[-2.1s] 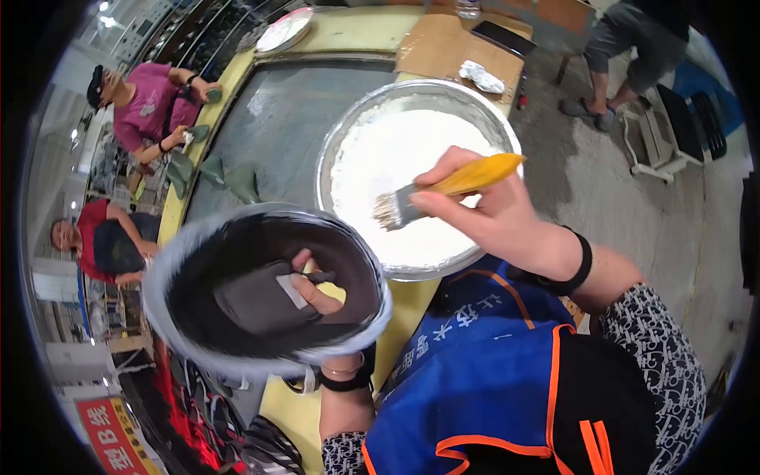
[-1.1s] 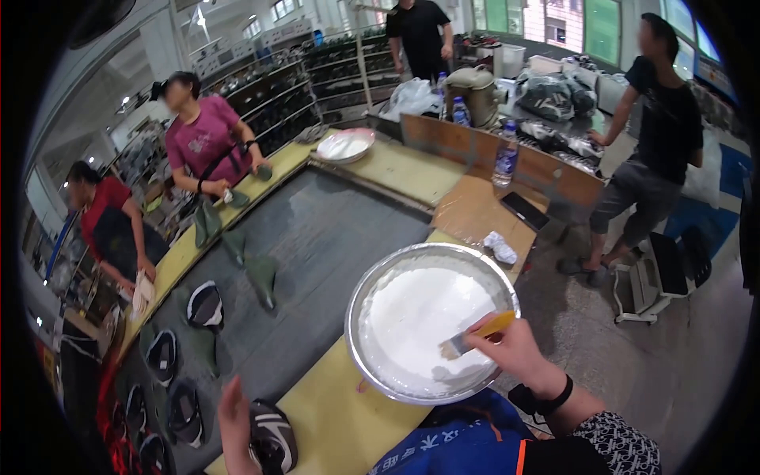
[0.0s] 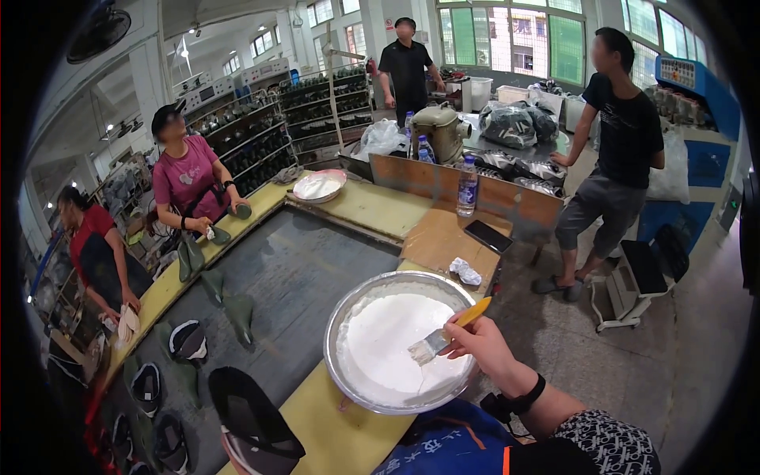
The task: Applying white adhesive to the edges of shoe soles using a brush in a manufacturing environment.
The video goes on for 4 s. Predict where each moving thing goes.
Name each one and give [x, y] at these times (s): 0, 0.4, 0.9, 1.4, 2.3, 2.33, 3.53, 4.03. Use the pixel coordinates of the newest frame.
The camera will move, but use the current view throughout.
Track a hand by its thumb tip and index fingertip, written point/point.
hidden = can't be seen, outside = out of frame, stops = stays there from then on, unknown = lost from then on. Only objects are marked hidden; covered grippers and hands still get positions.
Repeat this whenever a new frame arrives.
yellow-handled brush: [450, 331] [439, 350] [444, 342] [422, 359] [438, 356] [439, 351] [401, 367] [391, 366]
black and grey shoe upper: [254, 422] [271, 407] [348, 410] [380, 416] [378, 372] [376, 373] [398, 380] [473, 346]
left hand: [275, 443]/[241, 418] [275, 430]/[274, 413] [320, 423]/[338, 414] [347, 424]/[350, 408] [339, 408]/[334, 390] [346, 411]/[341, 393] [337, 393]/[337, 387] [349, 390]/[329, 370]
right hand: [451, 328]/[448, 326] [434, 361]/[436, 351] [438, 351]/[440, 343] [416, 370]/[417, 362] [421, 369]/[428, 367] [423, 363]/[429, 362] [389, 380]/[407, 367] [384, 381]/[402, 372]

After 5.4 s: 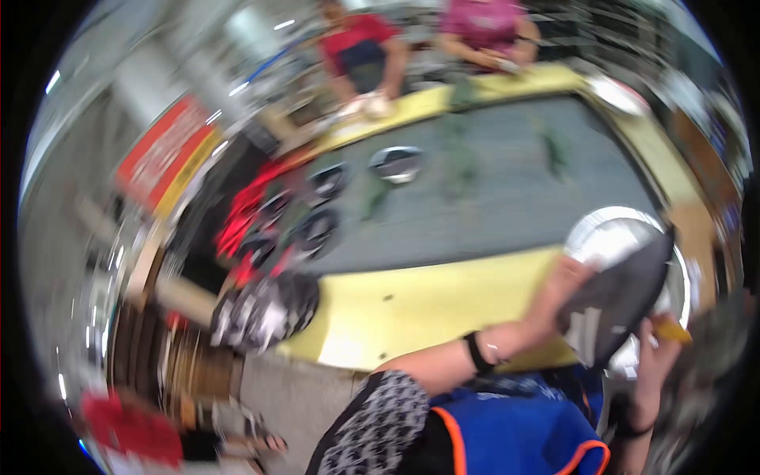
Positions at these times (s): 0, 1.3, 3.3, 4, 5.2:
yellow-handled brush: [667, 330] [677, 317] hidden [659, 307] [675, 294]
black and grey shoe upper: [617, 297] [374, 215] stops
black and grey shoe upper: hidden hidden [281, 293] [502, 273] [585, 296]
stack of striped shoe uppers: [283, 306] [283, 306] [355, 315] [361, 298] [361, 298]
left hand: [575, 300]/[588, 267] [370, 230]/[375, 227] [288, 314]/[259, 269] [471, 281]/[482, 273] [578, 296]/[586, 287]
right hand: [647, 321]/[649, 319] [683, 308]/[679, 309] [702, 261]/[691, 251] [651, 309]/[654, 304] [667, 295]/[671, 292]

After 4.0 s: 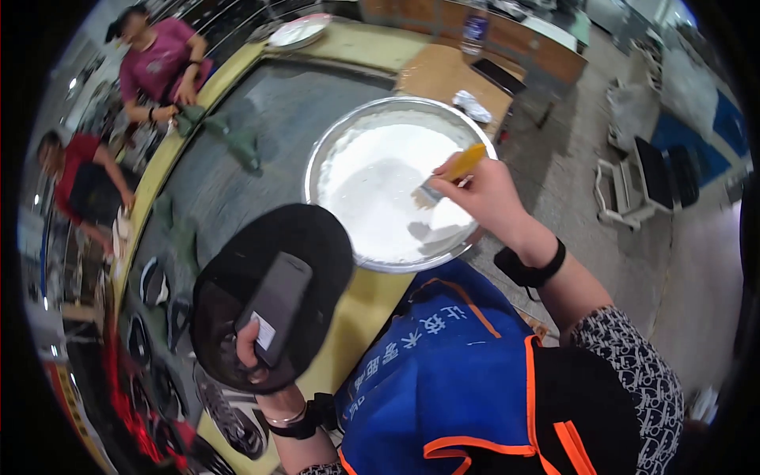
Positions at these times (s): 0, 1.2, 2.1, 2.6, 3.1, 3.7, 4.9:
yellow-handled brush: [449, 176] [446, 157] [427, 193] [407, 199] [400, 196] [422, 199] hidden
black and grey shoe upper: [271, 297] [358, 241] [319, 209] [309, 226] [275, 283] [290, 312] [272, 352]
left hand: [252, 330]/[258, 312] [327, 266]/[340, 241] [334, 255]/[342, 252] [321, 259]/[317, 250] [352, 254]/[337, 235] [355, 252]/[338, 235] [301, 353]/[294, 340]
right hand: [440, 186]/[442, 178] [434, 167]/[440, 159] [421, 206]/[425, 207] [393, 216]/[414, 207] [383, 223]/[400, 212] [404, 210]/[412, 223] unknown

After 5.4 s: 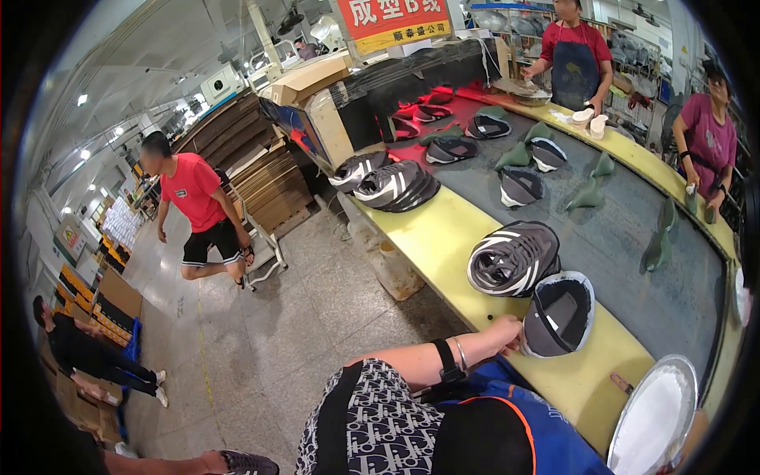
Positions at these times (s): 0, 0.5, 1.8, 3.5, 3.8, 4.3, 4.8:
yellow-handled brush: hidden hidden hidden [644, 452] [657, 453] [660, 457] [665, 458]
black and grey shoe upper: [558, 313] [567, 316] [687, 254] stops
black and grey shoe upper: [513, 255] [513, 255] [513, 255] [614, 268] [618, 353] [626, 404] [623, 389]
left hand: [524, 327]/[528, 331] [531, 327]/[534, 331] [668, 370]/[672, 370] [607, 282]/[608, 293] [634, 347]/[626, 366] [644, 408]/[645, 409] [643, 395]/[640, 401]

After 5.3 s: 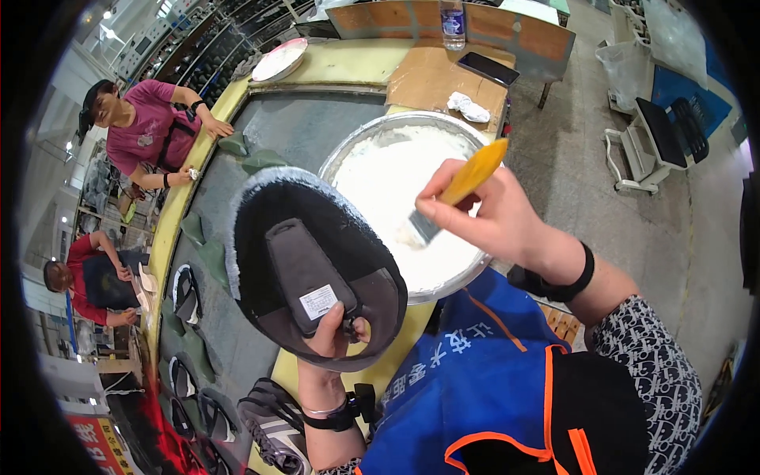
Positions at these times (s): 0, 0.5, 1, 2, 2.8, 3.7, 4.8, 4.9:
yellow-handled brush: [455, 192] [431, 221] [407, 227] [422, 245] [482, 173] [493, 159] [472, 172] [464, 179]
black and grey shoe upper: [316, 268] [325, 253] [298, 287] [333, 303] [223, 367] [215, 373] stops
black and grey shoe upper: hidden hidden hidden hidden [290, 445] [287, 422] [362, 334] [364, 334]
stack of striped shoe uppers: [275, 425] [275, 425] [275, 425] [275, 425] [275, 425] [266, 443] [333, 350] [344, 354]
left hand: [339, 304]/[344, 294] [349, 292]/[362, 293] [324, 283]/[331, 268] [278, 274]/[244, 257] [234, 374]/[231, 365] [242, 427]/[226, 424] [348, 384]/[324, 342] [351, 374]/[330, 329]
right hand: [432, 209]/[435, 206] [422, 235]/[431, 235] [393, 259]/[423, 241] [414, 279]/[414, 269] [481, 155]/[482, 158] [495, 145]/[495, 146] [473, 155]/[472, 154] [463, 163]/[463, 162]

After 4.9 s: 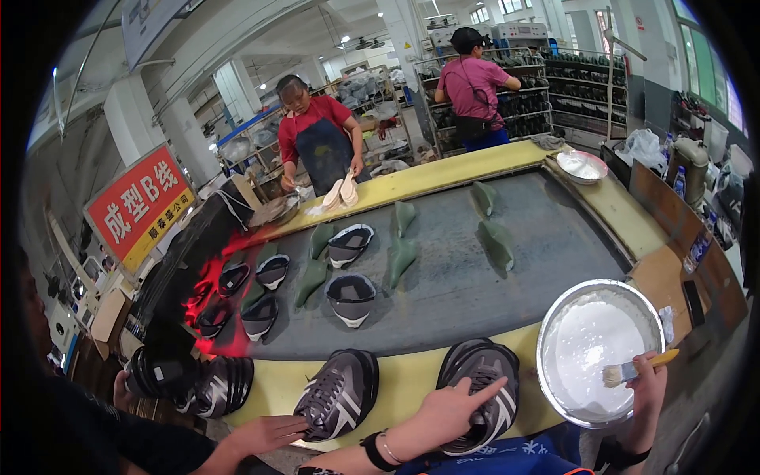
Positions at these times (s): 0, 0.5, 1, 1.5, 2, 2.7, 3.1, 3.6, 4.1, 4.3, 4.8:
yellow-handled brush: [639, 368] [619, 378] [634, 366] [632, 370] [625, 362] [634, 366] [638, 366] [620, 382] [660, 332] [644, 355] [631, 355]
black and grey shoe upper: [477, 400] [435, 349] [507, 385] [496, 373] [508, 362] [470, 309] [271, 297] [522, 332] [527, 355] [527, 334] [522, 303]
left hand: [467, 416]/[499, 379] [445, 367]/[451, 338] [525, 380]/[537, 374] [533, 368]/[545, 366] [516, 380]/[517, 348] [473, 333]/[471, 318] [307, 312]/[321, 310] [517, 361]/[521, 366] [539, 384]/[537, 386] [547, 368]/[543, 373] [550, 350]/[546, 355]
right hand: [648, 358]/[647, 358] [615, 382]/[623, 381] [624, 369]/[632, 363] [626, 376]/[630, 374] [620, 360]/[623, 367] [640, 361]/[642, 365] [643, 360]/[645, 364] [621, 380]/[626, 385] [653, 333]/[654, 337] [638, 354]/[638, 359] [624, 356]/[628, 360]

